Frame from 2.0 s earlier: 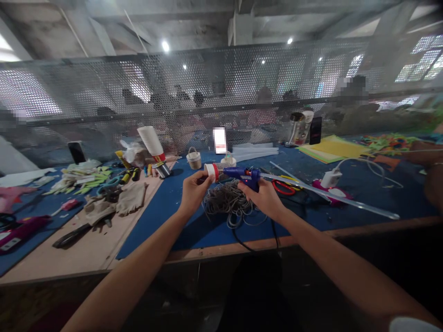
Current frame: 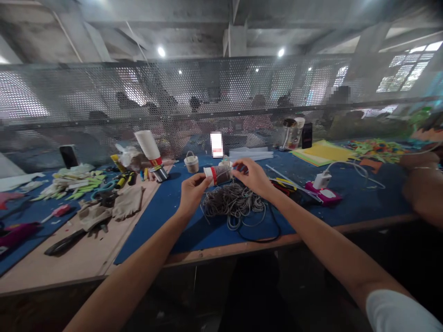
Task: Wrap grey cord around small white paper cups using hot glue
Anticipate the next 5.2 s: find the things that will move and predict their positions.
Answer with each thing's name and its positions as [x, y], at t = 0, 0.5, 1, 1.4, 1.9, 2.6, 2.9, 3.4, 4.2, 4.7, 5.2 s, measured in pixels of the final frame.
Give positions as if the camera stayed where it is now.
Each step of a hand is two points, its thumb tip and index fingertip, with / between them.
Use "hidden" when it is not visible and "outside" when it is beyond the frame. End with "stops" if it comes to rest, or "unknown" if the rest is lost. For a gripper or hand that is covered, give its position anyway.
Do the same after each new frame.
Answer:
white paper cup with red band, wrapped in grey cord: [218, 174] [219, 177] [222, 182] [224, 183] stops
left hand: [212, 178]/[213, 179] [216, 180]/[216, 180] [219, 183]/[220, 184] [220, 184]/[220, 186] stops
right hand: [234, 172]/[234, 167] [230, 173]/[228, 173] [226, 173]/[225, 173] [228, 172]/[227, 172] [228, 172]/[228, 173] [230, 171]/[230, 172] stops

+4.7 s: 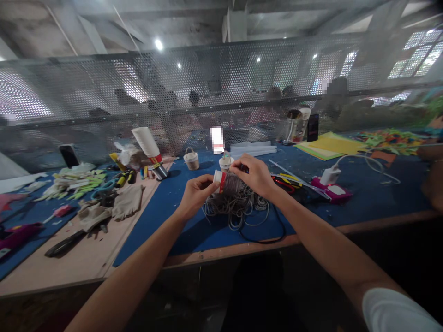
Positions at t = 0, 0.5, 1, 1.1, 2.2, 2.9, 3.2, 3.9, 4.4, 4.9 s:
left hand: [221, 183]/[221, 186] [220, 184]/[222, 186] [221, 184]/[222, 186] [221, 184]/[222, 187] [221, 185]/[222, 186] [222, 185]/[223, 186] [222, 186]/[223, 186] [221, 184]/[222, 186] [217, 179]/[218, 178] [214, 178]/[216, 178]
right hand: [232, 168]/[233, 170] [232, 170]/[232, 171] [232, 170]/[232, 171] [232, 170]/[232, 171] [231, 170]/[231, 172] [229, 170]/[230, 172] [229, 170]/[230, 172] [230, 168]/[230, 169] [230, 173]/[230, 159] [226, 182]/[226, 165]

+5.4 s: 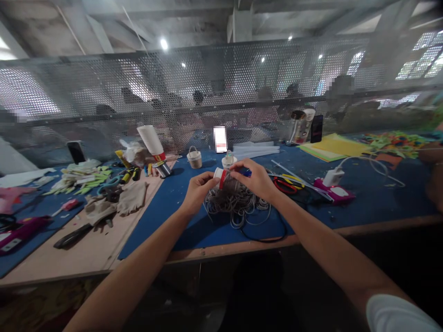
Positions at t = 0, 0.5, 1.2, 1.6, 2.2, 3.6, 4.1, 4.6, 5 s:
right hand: [233, 173]/[231, 170] [230, 174]/[231, 175] [230, 172]/[231, 172] [235, 167]/[238, 169] [223, 182]/[230, 170] stops

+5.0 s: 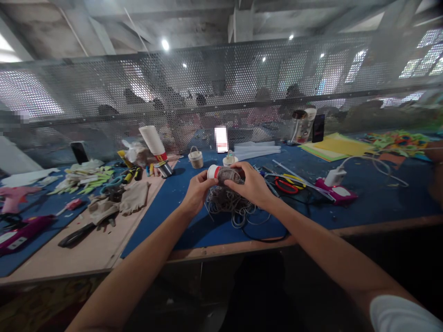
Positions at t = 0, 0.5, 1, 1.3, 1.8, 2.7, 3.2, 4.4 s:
left hand: [219, 181]/[220, 173] [219, 181]/[220, 173] [219, 181]/[220, 173] [219, 181]/[220, 175] [219, 180]/[220, 174] [219, 179]/[220, 174] [220, 179]/[220, 175] [215, 173]/[215, 178]

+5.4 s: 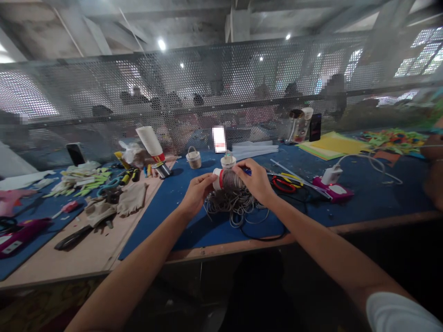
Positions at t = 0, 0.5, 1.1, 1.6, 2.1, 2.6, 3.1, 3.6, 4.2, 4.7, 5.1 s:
white paper cup with red band, wrapped in grey cord: [225, 179] [225, 180] [223, 178] [221, 173] [222, 175] [223, 176] [222, 175] [220, 167] stops
left hand: [218, 176]/[221, 179] [218, 175]/[221, 179] [213, 173]/[218, 173] [210, 171]/[216, 168] [212, 172]/[217, 170] [212, 172]/[218, 171] [213, 172]/[218, 171] [210, 170]/[213, 169] stops
right hand: [235, 167]/[235, 170] [235, 170]/[235, 171] [236, 166]/[232, 166] [228, 179]/[229, 162] [230, 176]/[228, 166] [231, 175]/[228, 169] [233, 175]/[229, 172] [267, 153]/[265, 153] [252, 179]/[262, 182] [256, 178]/[262, 183] [257, 179]/[263, 184]

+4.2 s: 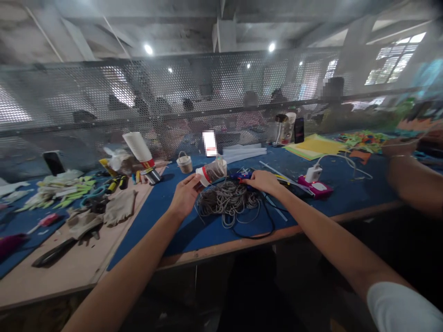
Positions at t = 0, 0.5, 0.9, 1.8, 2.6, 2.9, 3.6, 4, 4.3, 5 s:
blue hot glue gun: [242, 174] [242, 174] [242, 174] [250, 168] [247, 149] [247, 150] [241, 163] [235, 173] stops
right hand: [242, 180]/[252, 183] [246, 179]/[252, 184] [247, 180]/[253, 185] [253, 176]/[257, 170] [245, 158]/[246, 163] [242, 162]/[242, 164] [236, 174]/[236, 178] [231, 182]/[235, 185] [231, 182]/[232, 181] [231, 184]/[233, 178]

